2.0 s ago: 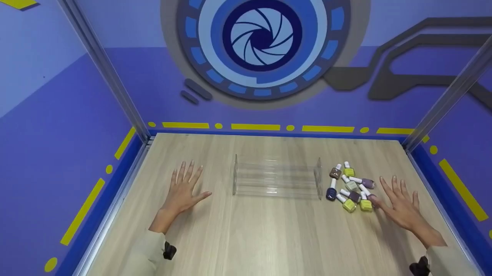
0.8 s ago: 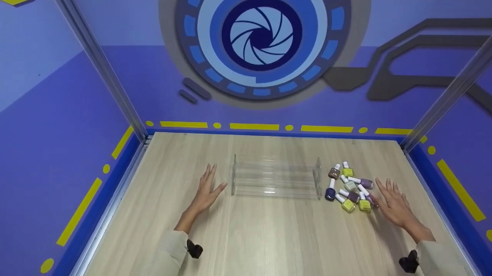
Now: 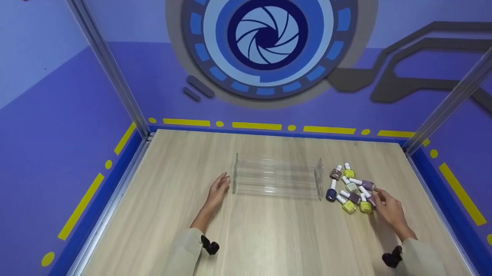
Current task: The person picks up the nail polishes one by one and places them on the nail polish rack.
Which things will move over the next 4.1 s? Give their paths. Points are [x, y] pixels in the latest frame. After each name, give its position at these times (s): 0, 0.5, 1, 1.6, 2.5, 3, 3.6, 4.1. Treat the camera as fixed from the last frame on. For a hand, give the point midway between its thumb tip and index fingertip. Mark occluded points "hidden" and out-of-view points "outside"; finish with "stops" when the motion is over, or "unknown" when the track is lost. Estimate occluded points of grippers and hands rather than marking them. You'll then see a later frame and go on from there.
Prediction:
mauve nail polish bottle with white cap: [370, 199] [369, 198] [369, 197] [373, 197] [378, 194] [371, 183] [343, 175] [329, 171]
left hand: [229, 178] [236, 180] [239, 179] [240, 178] [242, 182] stops
right hand: [375, 194] [373, 194] [371, 196] [377, 199] [381, 193] [372, 182] [346, 172] [332, 169]

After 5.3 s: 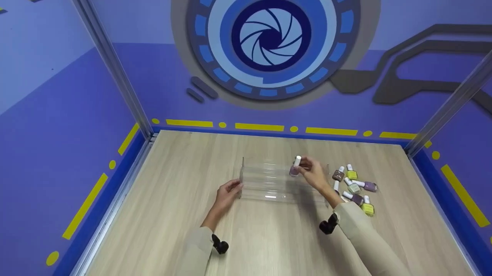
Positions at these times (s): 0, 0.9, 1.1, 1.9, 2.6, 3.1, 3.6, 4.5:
mauve nail polish bottle with white cap: [295, 166] [273, 165] [269, 162] [259, 160] stops
right hand: [298, 166] [276, 165] [272, 162] [263, 160] [260, 163] [270, 160] [306, 152] [366, 161]

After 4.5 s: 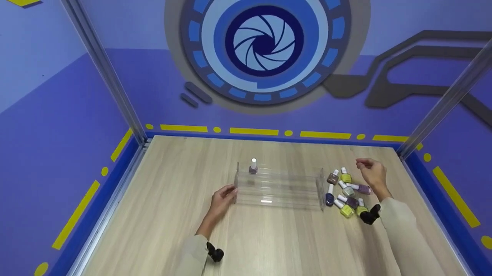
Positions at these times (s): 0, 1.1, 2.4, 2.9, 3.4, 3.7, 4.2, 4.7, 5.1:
purple nail polish bottle with white cap: [361, 189] [359, 189] [375, 195] [374, 192] [365, 180] [356, 176] [336, 176] [311, 175] [300, 175]
right hand: [360, 165] [361, 188] [377, 194] [376, 191] [366, 178] [357, 176] [339, 175] [313, 174] [303, 175]

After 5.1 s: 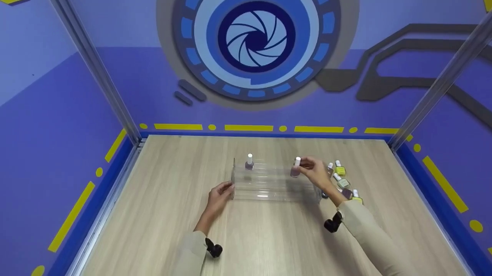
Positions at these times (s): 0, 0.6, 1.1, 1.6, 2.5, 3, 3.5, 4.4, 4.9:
purple nail polish bottle with white cap: [296, 168] [279, 170] [263, 172] [256, 173] [249, 177] stops
right hand: [298, 168] [282, 169] [265, 171] [258, 174] [251, 177] [264, 174] [304, 168] [332, 175] [333, 181]

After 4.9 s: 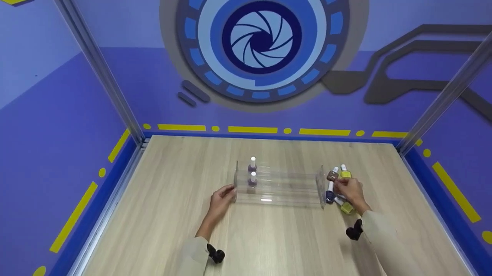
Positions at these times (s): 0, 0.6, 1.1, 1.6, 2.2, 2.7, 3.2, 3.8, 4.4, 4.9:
navy nail polish bottle with white cap: [330, 194] [330, 193] [330, 194] [330, 194] [335, 190] [337, 188] [343, 184] [334, 185] [313, 184] [297, 184]
right hand: [338, 186] [332, 189] [331, 189] [334, 187] [340, 183] [342, 182] [347, 180] [338, 180] [317, 180] [302, 181]

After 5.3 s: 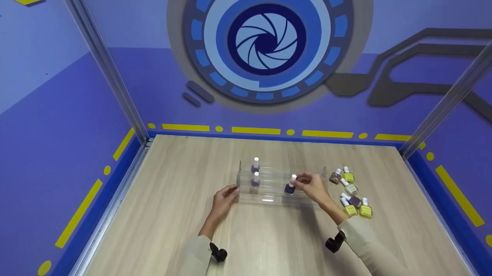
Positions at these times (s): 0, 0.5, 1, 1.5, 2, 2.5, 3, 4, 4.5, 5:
navy nail polish bottle with white cap: [291, 186] [278, 189] [269, 191] [261, 191] [255, 194] stops
left hand: [241, 190] [241, 190] [241, 190] [241, 190] [241, 191] [241, 190] [238, 186] [241, 179] stops
right hand: [295, 183] [282, 186] [274, 188] [266, 190] [259, 193] [258, 195] [283, 187] [372, 192] [374, 203] [368, 204]

